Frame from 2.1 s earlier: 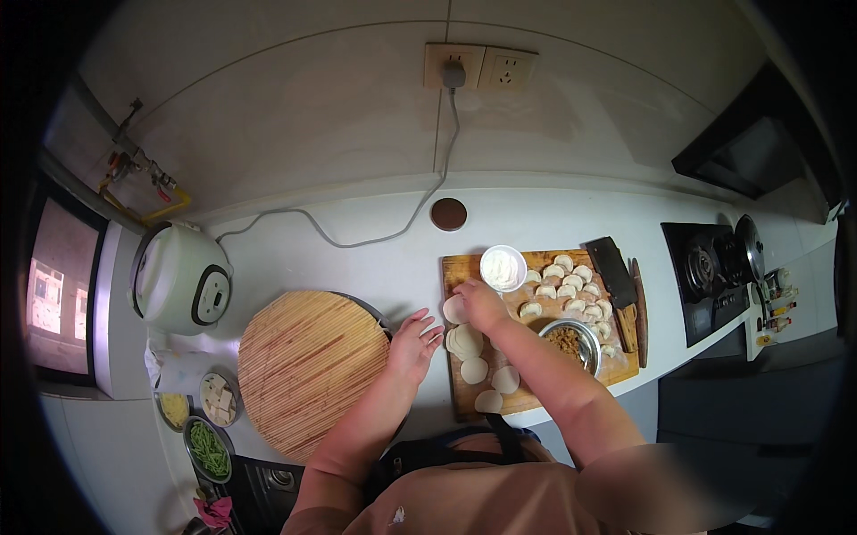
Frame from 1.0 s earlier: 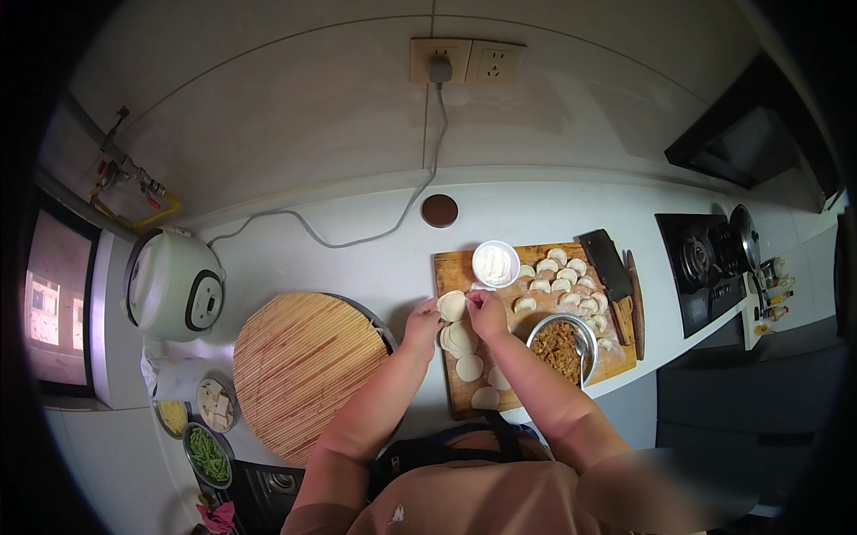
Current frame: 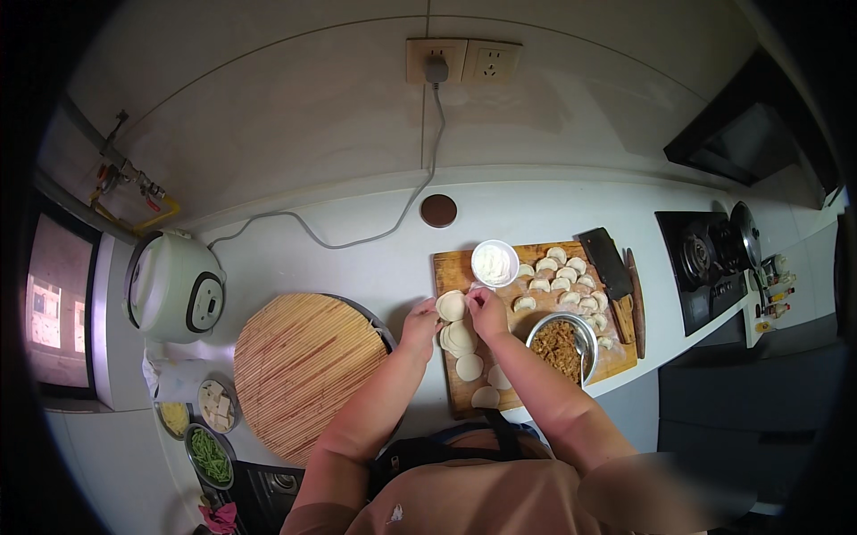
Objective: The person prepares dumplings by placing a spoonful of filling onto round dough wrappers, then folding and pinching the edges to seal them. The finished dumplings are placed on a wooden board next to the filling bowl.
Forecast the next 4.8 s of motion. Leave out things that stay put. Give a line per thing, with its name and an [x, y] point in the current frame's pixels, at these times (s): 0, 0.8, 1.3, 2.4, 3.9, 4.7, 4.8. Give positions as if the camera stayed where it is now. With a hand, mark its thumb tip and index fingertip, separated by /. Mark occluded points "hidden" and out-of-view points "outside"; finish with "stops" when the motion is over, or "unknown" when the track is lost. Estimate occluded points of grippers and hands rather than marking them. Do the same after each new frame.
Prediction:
round dough wrapper (dumpling): [461, 336] [461, 336] [461, 336] [449, 336] [549, 375] [563, 370] [566, 369]
left hand: [441, 311]/[437, 299] [436, 314]/[433, 304] [427, 317]/[431, 316] [428, 321]/[426, 314] [491, 355]/[496, 341] [509, 329]/[526, 325] [513, 330]/[526, 325]
right hand: [466, 298]/[470, 299] [459, 308]/[458, 297] [453, 320]/[448, 312] [450, 324]/[447, 319] [505, 359]/[508, 327] [562, 366]/[574, 335] [574, 362]/[585, 336]

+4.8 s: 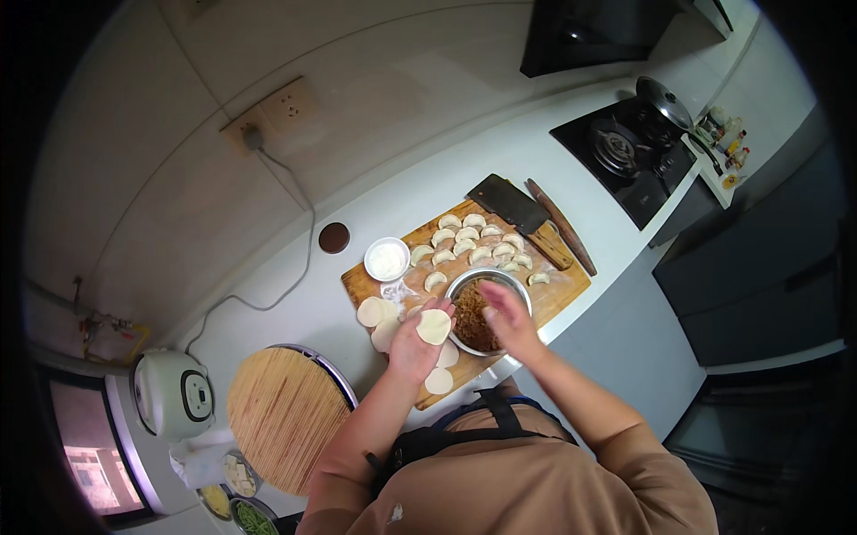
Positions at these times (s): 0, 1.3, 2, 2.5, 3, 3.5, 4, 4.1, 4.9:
metal spoon: [511, 307] [511, 323] [488, 344] [490, 352] [489, 351] [492, 331] [489, 352] [490, 352] [488, 340]
right hand: [484, 313]/[483, 284] [518, 335]/[512, 328] [499, 358]/[492, 348] [500, 365]/[496, 356] [497, 356]/[492, 355] [502, 338]/[496, 335] [498, 363]/[493, 358] [499, 361]/[493, 356] [495, 346]/[487, 344]

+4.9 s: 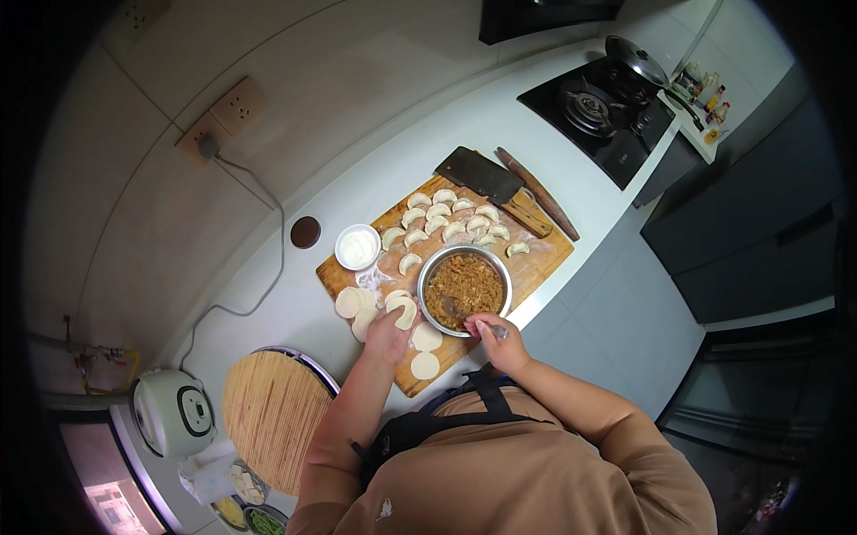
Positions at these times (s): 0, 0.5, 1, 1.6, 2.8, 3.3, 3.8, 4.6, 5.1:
metal spoon: [471, 318] [469, 320] [478, 312] [461, 321] [484, 304] [491, 299] [505, 297] stops
round dough wrapper (dumpling): [400, 312] [401, 311] [401, 311] [400, 311] [455, 269] [444, 270] [440, 273] stops
left hand: [401, 307]/[403, 297] [402, 307]/[405, 296] [400, 307]/[404, 296] [402, 308]/[404, 296] [428, 254]/[453, 246] [414, 252]/[448, 248] [406, 256]/[443, 253] stops
right hand: [478, 324]/[470, 322] [476, 324]/[467, 324] [494, 311]/[481, 310] [460, 322]/[455, 314] [491, 327]/[483, 311] [497, 331]/[488, 313] [515, 317]/[505, 306] [512, 321]/[502, 312] [520, 319]/[510, 313]

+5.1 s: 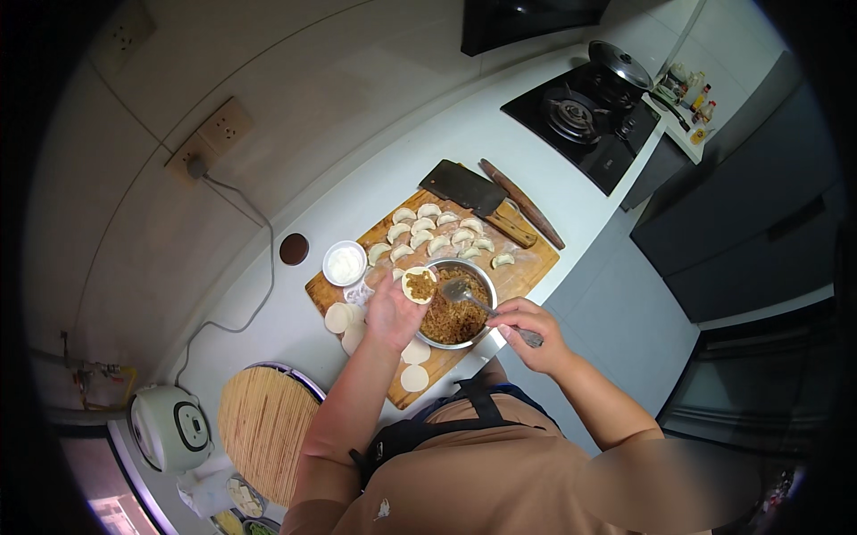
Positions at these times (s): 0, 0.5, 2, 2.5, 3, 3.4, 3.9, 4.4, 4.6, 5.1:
metal spoon: [489, 310] [490, 312] [490, 301] [482, 307] [487, 292] [480, 296] [476, 304] [468, 287] stops
round dough wrapper (dumpling): [419, 285] [419, 284] [433, 297] [439, 302] [438, 303] [417, 292] [415, 308] [417, 314] [416, 312] [428, 319]
left hand: [388, 268]/[422, 264] [388, 269]/[423, 265] [406, 275]/[442, 275] [411, 278]/[447, 282] [416, 280]/[449, 282] [403, 285]/[418, 273] [429, 323]/[418, 285] [425, 324]/[419, 296] [420, 323]/[415, 295] [428, 330]/[427, 305]
right hand: [503, 330]/[493, 325] [502, 329]/[492, 325] [504, 308]/[495, 305] [496, 310]/[489, 308] [507, 281]/[497, 288] [496, 312]/[486, 296] [503, 332]/[485, 314] [441, 334]/[442, 306] [441, 331]/[442, 309] [447, 331]/[448, 315]

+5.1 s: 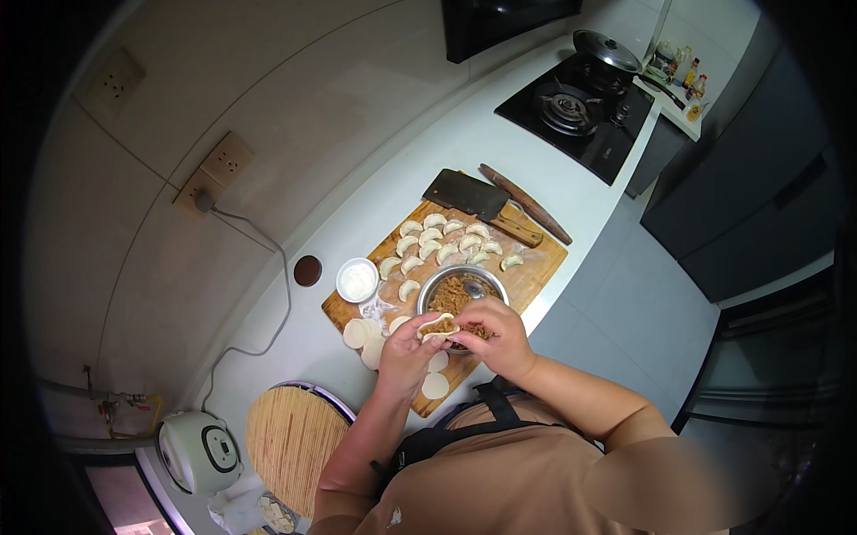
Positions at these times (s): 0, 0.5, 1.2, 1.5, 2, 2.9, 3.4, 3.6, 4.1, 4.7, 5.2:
round dough wrapper (dumpling): [438, 326] [440, 324] [438, 327] [436, 331] [434, 327] [441, 331] [440, 335] [440, 334] [442, 333] [451, 338] [456, 341]
left hand: [439, 337]/[437, 313] [439, 334]/[438, 309] [437, 337]/[438, 319] [442, 339]/[439, 317] [433, 338]/[428, 313] [445, 342]/[433, 312] [448, 344]/[433, 309] [447, 342]/[428, 306] [458, 342]/[453, 316] [460, 347]/[460, 323] [460, 351]/[465, 334]

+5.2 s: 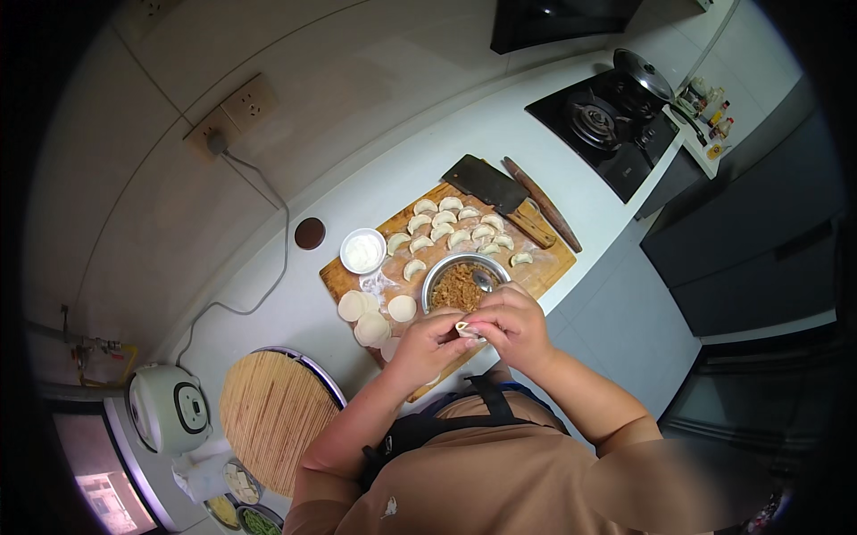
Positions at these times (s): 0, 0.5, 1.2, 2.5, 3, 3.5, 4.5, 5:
round dough wrapper (dumpling): [467, 330] [468, 328] [468, 333] [450, 309] [450, 301] [443, 305] [425, 324] [382, 285]
left hand: [467, 341]/[475, 324] [468, 338]/[475, 320] [466, 331]/[470, 301] [455, 314]/[454, 286] [436, 298]/[440, 273] [446, 311]/[439, 277] [405, 310]/[418, 301] [323, 325]/[319, 315]
right hand: [471, 329]/[470, 316] [468, 325]/[467, 314] [465, 308]/[463, 306] [466, 307]/[472, 310] [456, 316]/[457, 280] [464, 304]/[458, 284] [434, 331]/[418, 314] [396, 289]/[386, 284]

